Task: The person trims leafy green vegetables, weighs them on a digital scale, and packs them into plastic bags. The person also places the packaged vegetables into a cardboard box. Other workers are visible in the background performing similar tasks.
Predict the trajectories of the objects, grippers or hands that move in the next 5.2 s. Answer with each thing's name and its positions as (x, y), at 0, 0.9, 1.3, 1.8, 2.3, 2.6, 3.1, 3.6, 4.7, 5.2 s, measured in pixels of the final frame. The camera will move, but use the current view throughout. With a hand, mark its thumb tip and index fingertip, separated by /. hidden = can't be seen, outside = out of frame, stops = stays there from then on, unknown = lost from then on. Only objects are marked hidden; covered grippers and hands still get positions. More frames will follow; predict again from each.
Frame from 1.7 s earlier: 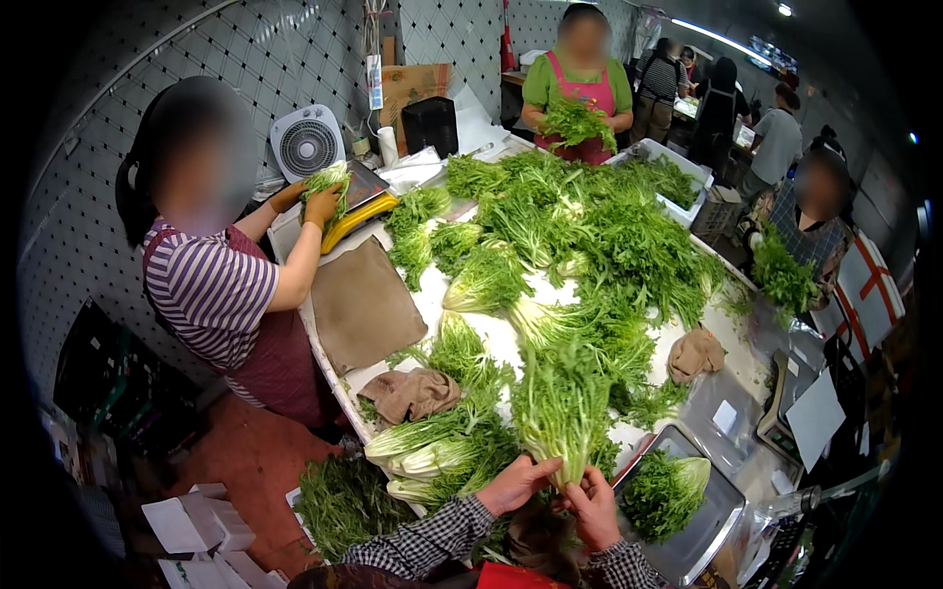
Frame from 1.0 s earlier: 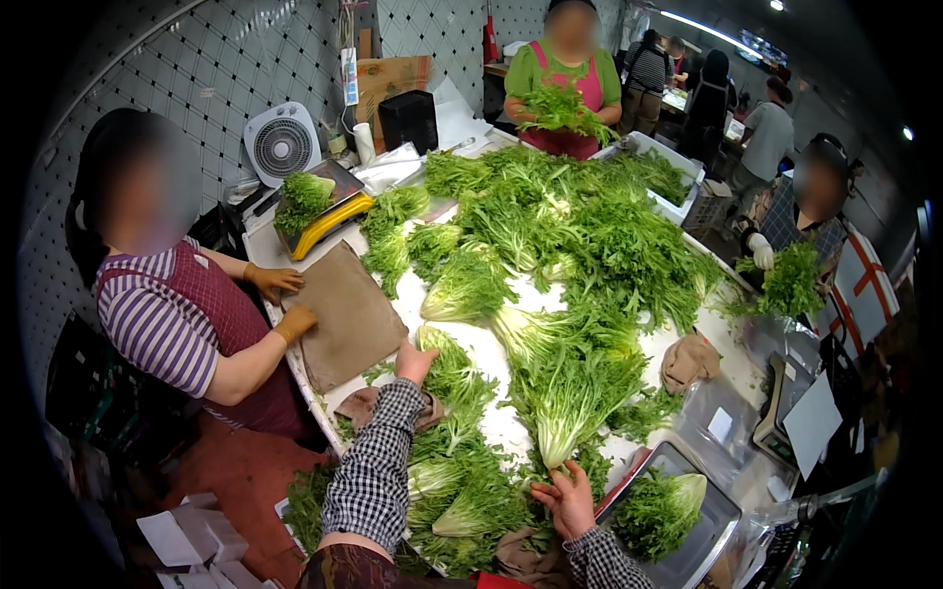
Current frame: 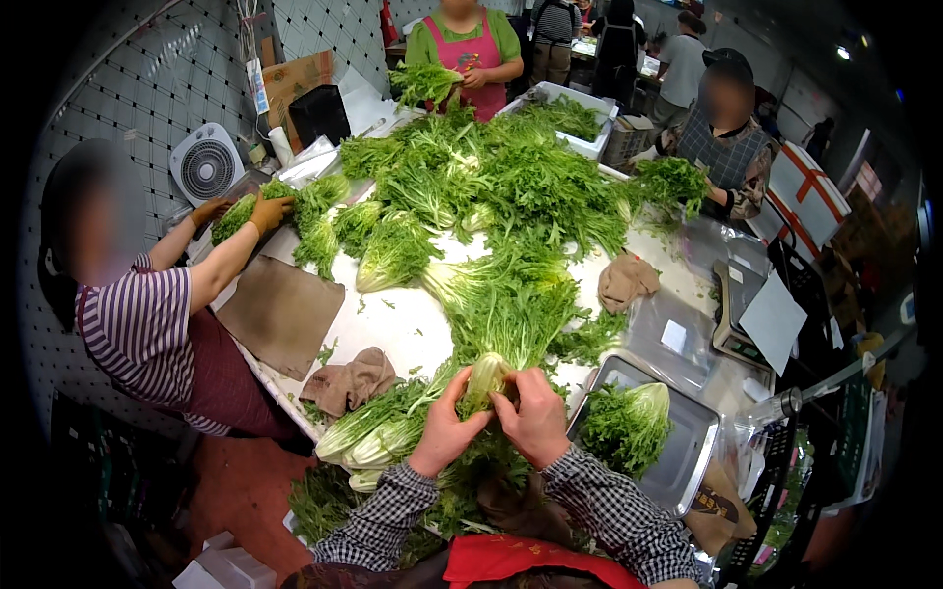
small frisée lettuce head: (485, 395) (483, 412) (491, 403) (488, 388) (485, 401) (463, 398) (497, 381) (501, 380) (504, 389) (443, 376)
left hand: (490, 413)/(475, 368) (483, 410)/(475, 386) (471, 409)/(470, 386) (451, 383)/(444, 372) (456, 394)/(451, 375) (432, 382)/(427, 370) (479, 416)/(464, 399) (483, 426)/(471, 409) (467, 408)/(468, 400) (420, 402)/(459, 397)
right hand: (500, 393)/(510, 385) (503, 403)/(506, 401) (496, 421)/(493, 420) (459, 539)/(458, 530) (488, 435)/(492, 425) (507, 492)/(504, 482) (491, 407)/(492, 397) (491, 416)/(498, 408) (481, 459)/(480, 452) (477, 469)/(480, 462)

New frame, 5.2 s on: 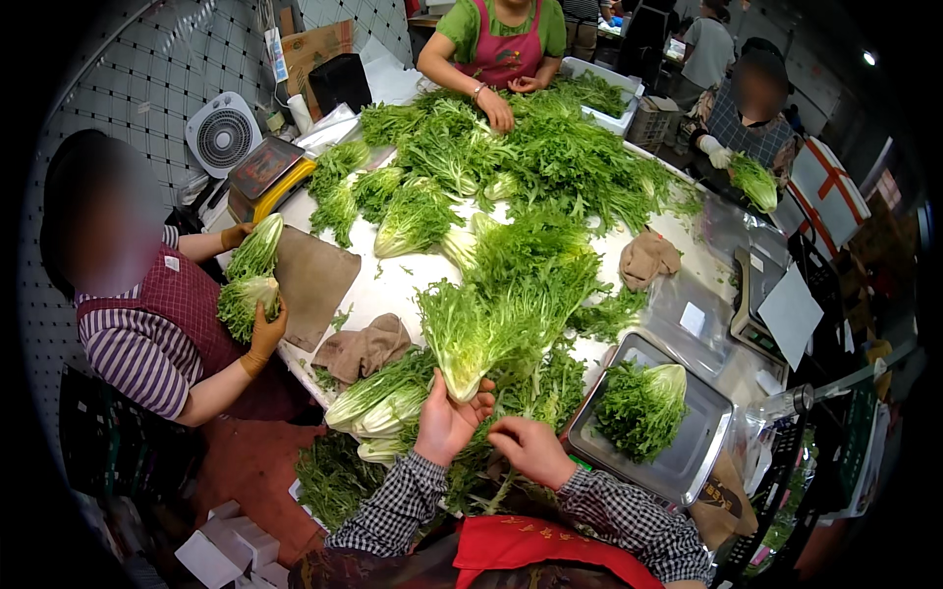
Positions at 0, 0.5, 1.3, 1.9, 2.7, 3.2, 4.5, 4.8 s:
small frisée lettuce head: (463, 342) (480, 356) (488, 355) (487, 361) (494, 365) (490, 369) (474, 374) (528, 377)
left hand: (436, 369)/(476, 366) (465, 391)/(493, 383) (467, 383)/(504, 375) (472, 392)/(504, 386) (480, 393)/(505, 388) (477, 393)/(500, 384) (493, 415)/(501, 406) (514, 451)/(503, 418)
right hand: (490, 441)/(493, 434) (490, 409)/(501, 407) (507, 402)/(511, 394) (500, 410)/(507, 411) (516, 404)/(524, 404) (538, 401)/(536, 391) (512, 408)/(530, 383) (504, 418)/(514, 399)

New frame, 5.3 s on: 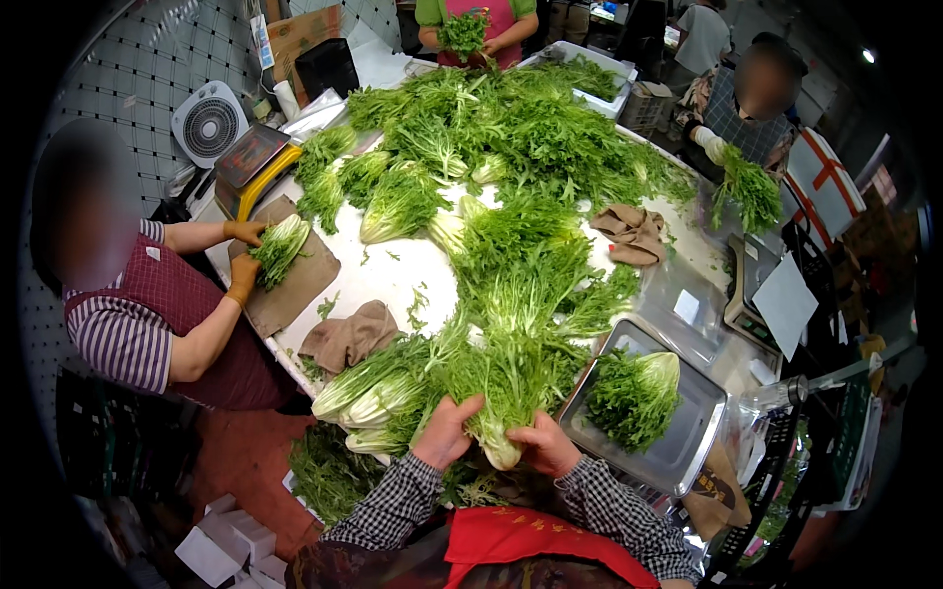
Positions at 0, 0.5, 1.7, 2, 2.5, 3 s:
small frisée lettuce head: (501, 402) (501, 409) (487, 425) stops
left hand: (480, 397)/(488, 388) (487, 402)/(492, 391) (499, 420)/(503, 406) (493, 419)/(495, 407) (500, 422)/(499, 403) (500, 430)/(500, 416)
right hand: (509, 427)/(497, 408) (519, 400)/(519, 401) (509, 410)/(515, 406) (544, 371)/(549, 360) (509, 408)/(508, 397) (508, 397)/(509, 377)

